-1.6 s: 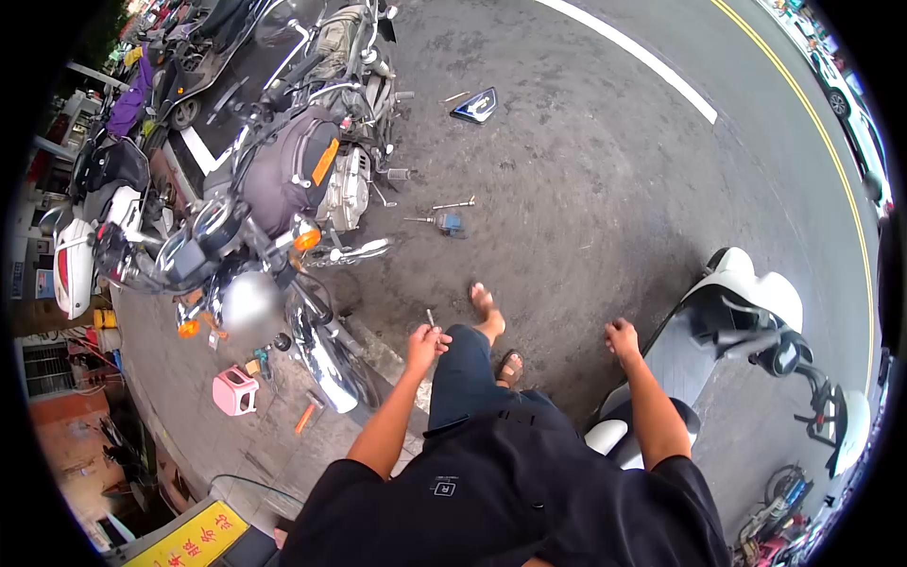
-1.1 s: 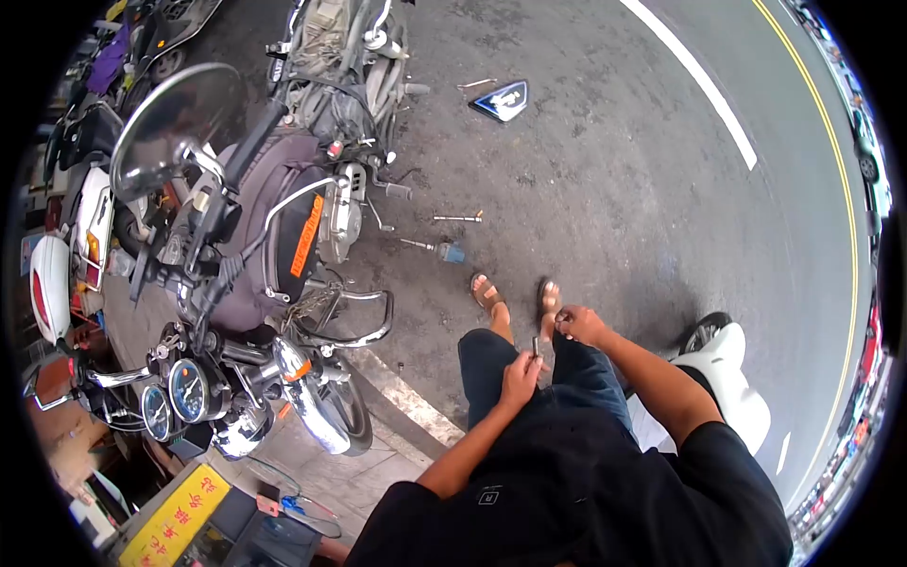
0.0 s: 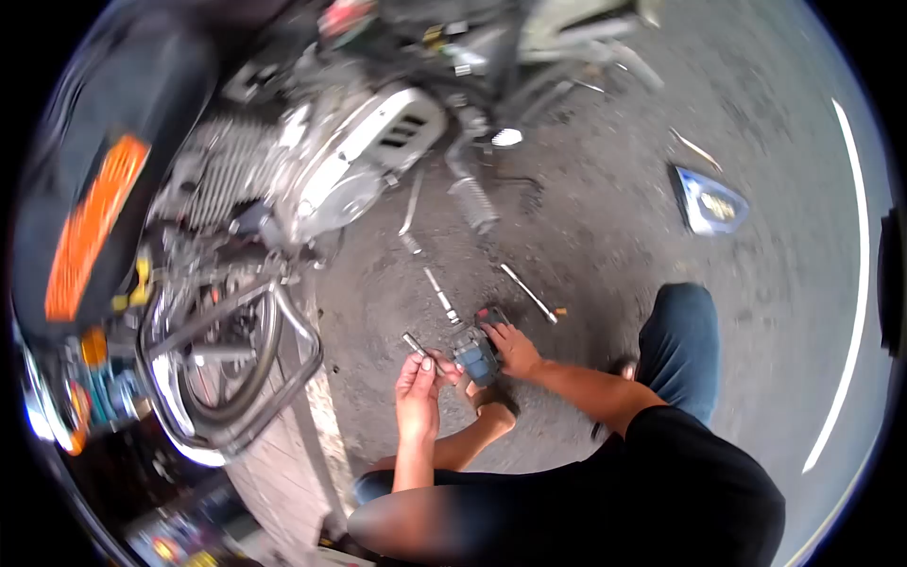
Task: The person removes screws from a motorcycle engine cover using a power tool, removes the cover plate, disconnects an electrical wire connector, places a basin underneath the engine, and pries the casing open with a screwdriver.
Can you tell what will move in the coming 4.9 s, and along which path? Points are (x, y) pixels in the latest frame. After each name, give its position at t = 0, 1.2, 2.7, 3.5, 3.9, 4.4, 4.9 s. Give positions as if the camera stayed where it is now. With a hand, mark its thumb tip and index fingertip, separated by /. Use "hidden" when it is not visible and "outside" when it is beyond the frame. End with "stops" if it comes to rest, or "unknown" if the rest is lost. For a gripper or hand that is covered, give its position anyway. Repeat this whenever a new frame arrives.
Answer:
blue cordless impact wrench: (478, 357) (577, 361) (538, 282) (529, 274) (558, 287) (566, 260) (584, 248)
steel socket extension bar: (442, 296) (439, 299) (466, 153) (462, 154) (482, 167) (499, 155) (516, 146)
small steel socket bit: (414, 344) (365, 320) (387, 135) (386, 128) (411, 138) (444, 127) (443, 126)
left hand: (427, 360)/(437, 355) (369, 321)/(386, 310) (394, 128)/(417, 125) (389, 129)/(411, 120) (416, 141)/(446, 130) (459, 134)/(473, 125) (474, 125)/(479, 128)
right hand: (499, 364)/(485, 325) (560, 387)/(552, 375) (523, 286)/(544, 224) (511, 284)/(529, 232) (544, 284)/(560, 238) (554, 260)/(568, 215) (553, 259)/(553, 231)

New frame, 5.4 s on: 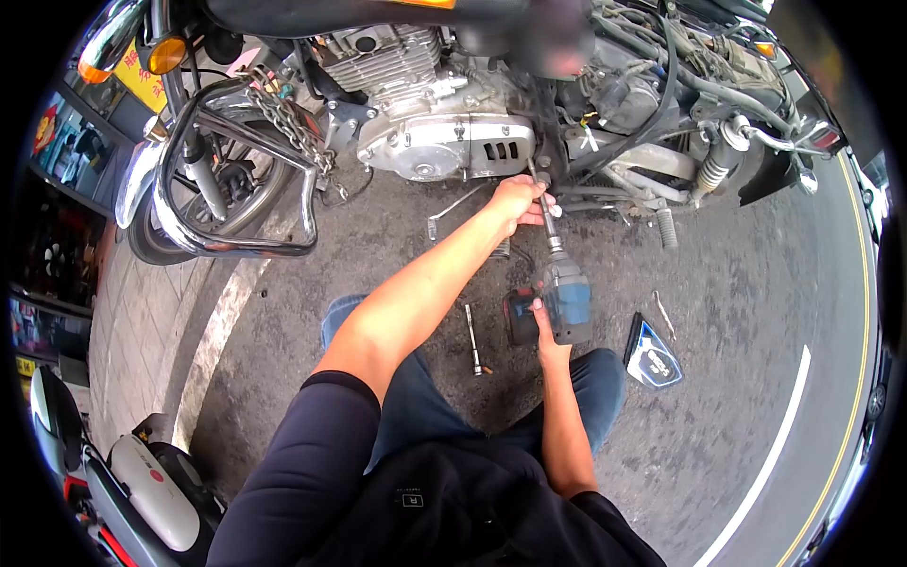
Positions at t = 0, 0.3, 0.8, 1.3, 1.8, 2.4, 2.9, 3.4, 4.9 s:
blue cordless impact wrench: (565, 298) (536, 304) (553, 308) (521, 331) (491, 313) (478, 311) (486, 304) (479, 304) (458, 379)
steel socket extension bar: (548, 221) (530, 221) (535, 220) (484, 248) (451, 222) (447, 219) (452, 217) (449, 219) (437, 315)
small steel socket bit: (533, 172) (528, 172) (527, 170) (473, 197) (448, 178) (445, 175) (448, 175) (446, 178) (434, 290)
left hand: (542, 182)/(544, 187) (531, 186)/(539, 187) (537, 186)/(544, 187) (493, 219)/(496, 219) (475, 202)/(481, 204) (474, 207)/(478, 203) (481, 205)/(483, 201) (481, 206)/(483, 203) (462, 308)/(450, 300)
right hand: (536, 303)/(547, 285) (525, 300)/(556, 276) (525, 307)/(562, 283) (512, 335)/(537, 302) (485, 322)/(515, 292) (481, 322)/(501, 303) (483, 317)/(503, 299) (471, 318)/(490, 296) (471, 397)/(477, 372)

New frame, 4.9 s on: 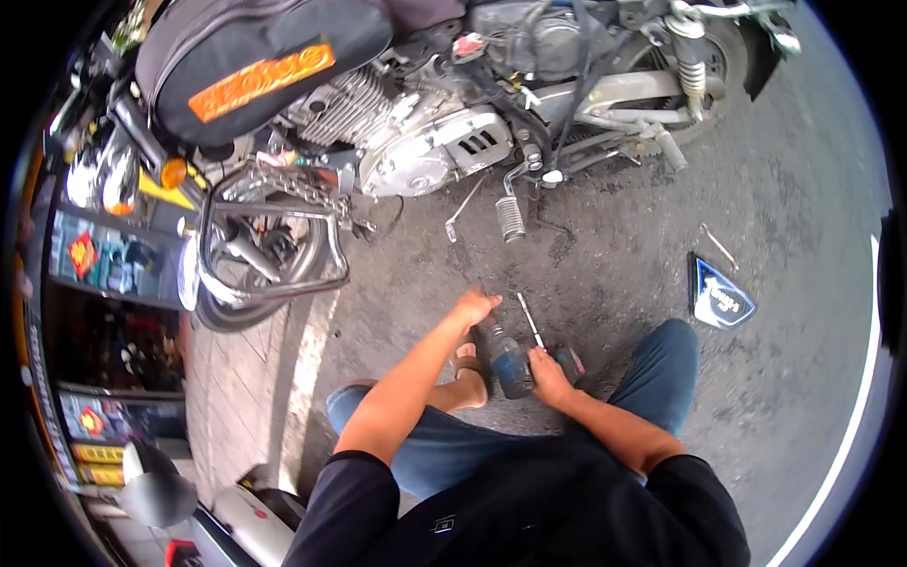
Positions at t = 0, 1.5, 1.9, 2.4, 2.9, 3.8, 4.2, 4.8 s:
blue cordless impact wrench: (510, 364) hidden hidden hidden hidden (509, 388) stops
steel socket extension bar: (489, 310) (499, 338) stops
small steel socket bit: (482, 288) (497, 308) stops
silver slotted engine cover plate: (476, 139) (475, 134) (482, 136) (585, 205) (615, 263) (606, 263) stops
left hand: (498, 297)/(488, 292) (527, 371)/(526, 340) (521, 358)/(521, 326) (537, 374)/(545, 338) (548, 399)/(566, 360) (537, 348)/(547, 306) (407, 235)/(398, 210) (445, 260)/(438, 231)
right hand: (529, 380)/(529, 354) (470, 155)/(477, 149) (479, 159)/(486, 155) (581, 233)/(591, 232) (624, 265)/(626, 259) (465, 150)/(466, 128) (532, 258)/(545, 262) (586, 329)/(600, 318)

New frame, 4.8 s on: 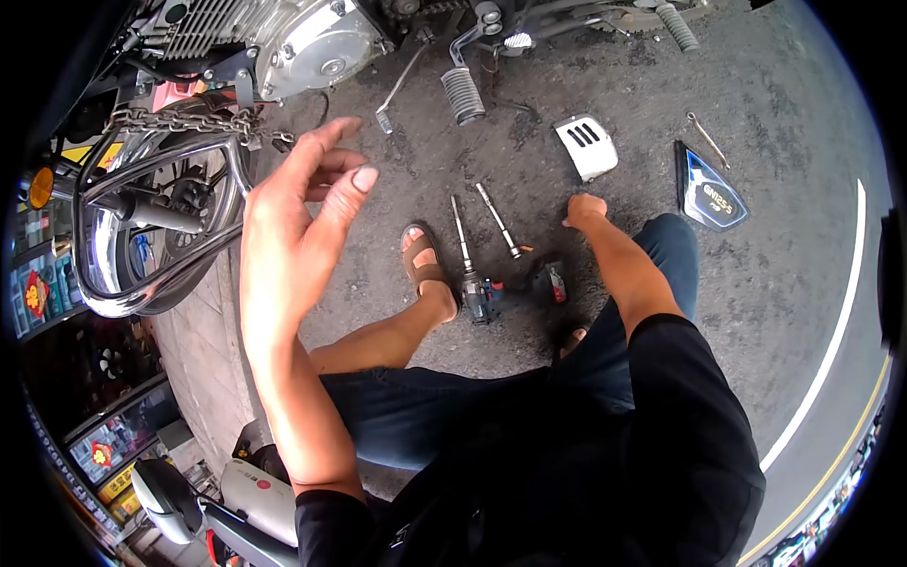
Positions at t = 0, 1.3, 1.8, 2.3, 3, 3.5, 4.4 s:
steel socket extension bar: (463, 240) (476, 176) outside outside outside outside hidden
small steel socket bit: (455, 204) (445, 170) outside outside outside outside hidden
left hand: (370, 174)/(354, 127) (433, 198)/(422, 127) (422, 134)/(401, 87) (415, 169)/(398, 114) outside outside outside
right hand: (564, 223)/(578, 209) (498, 185)/(490, 173) outside outside outside outside (585, 233)/(581, 235)

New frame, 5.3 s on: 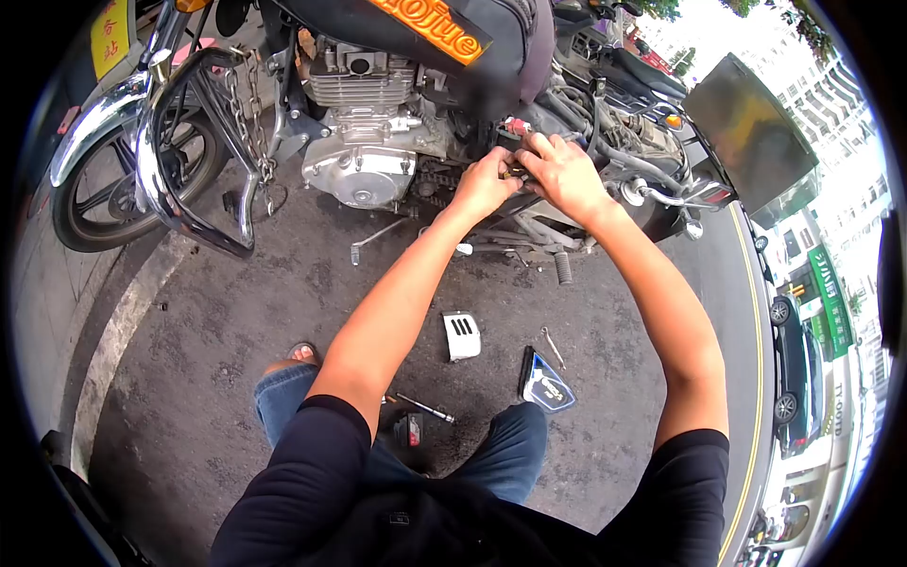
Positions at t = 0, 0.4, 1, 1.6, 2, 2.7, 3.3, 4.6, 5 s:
electrical wire connector: (516, 164) (527, 166) (517, 159) (525, 165) (528, 164) (536, 166) (539, 172) (506, 185) (496, 187)
left hand: (520, 185)/(512, 165) (516, 173)/(511, 164) (516, 160)/(515, 166) (519, 158)/(518, 169) (527, 180)/(512, 167) (532, 181)/(521, 162) (523, 181)/(512, 168) (488, 174)/(482, 166) (489, 177)/(479, 162)
right hand: (534, 176)/(527, 159) (559, 170)/(548, 161) (533, 177)/(526, 156) (536, 184)/(537, 164) (544, 181)/(538, 158) (550, 175)/(542, 158) (553, 183)/(550, 164) (496, 188)/(501, 175) (488, 197)/(497, 178)

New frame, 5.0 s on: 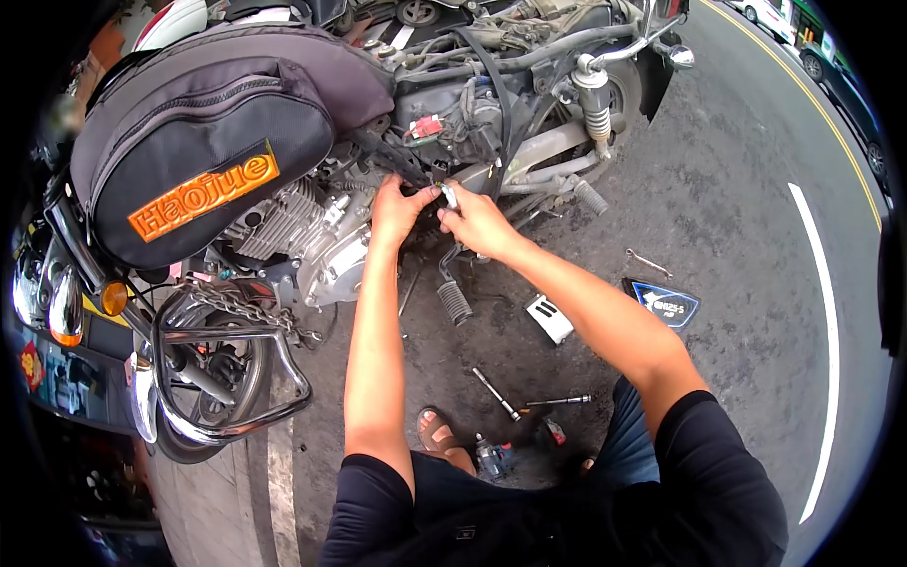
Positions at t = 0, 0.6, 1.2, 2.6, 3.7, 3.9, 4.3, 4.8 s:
electrical wire connector: (448, 196) (452, 186) (453, 183) (471, 183) (459, 164) (476, 170) (473, 165) (460, 171)
left hand: (434, 192)/(418, 184) (433, 192)/(426, 183) (429, 196)/(419, 181) (392, 194)/(394, 178) (421, 201)/(421, 200) (405, 189)/(397, 181) (407, 186)/(398, 177) (401, 179)/(396, 175)
right hand: (444, 214)/(442, 187) (438, 196)/(438, 181) (434, 186)/(446, 177) (511, 193)/(527, 187) (429, 177)/(438, 174) (456, 185)/(461, 182) (451, 183)/(455, 176) (452, 185)/(447, 169)

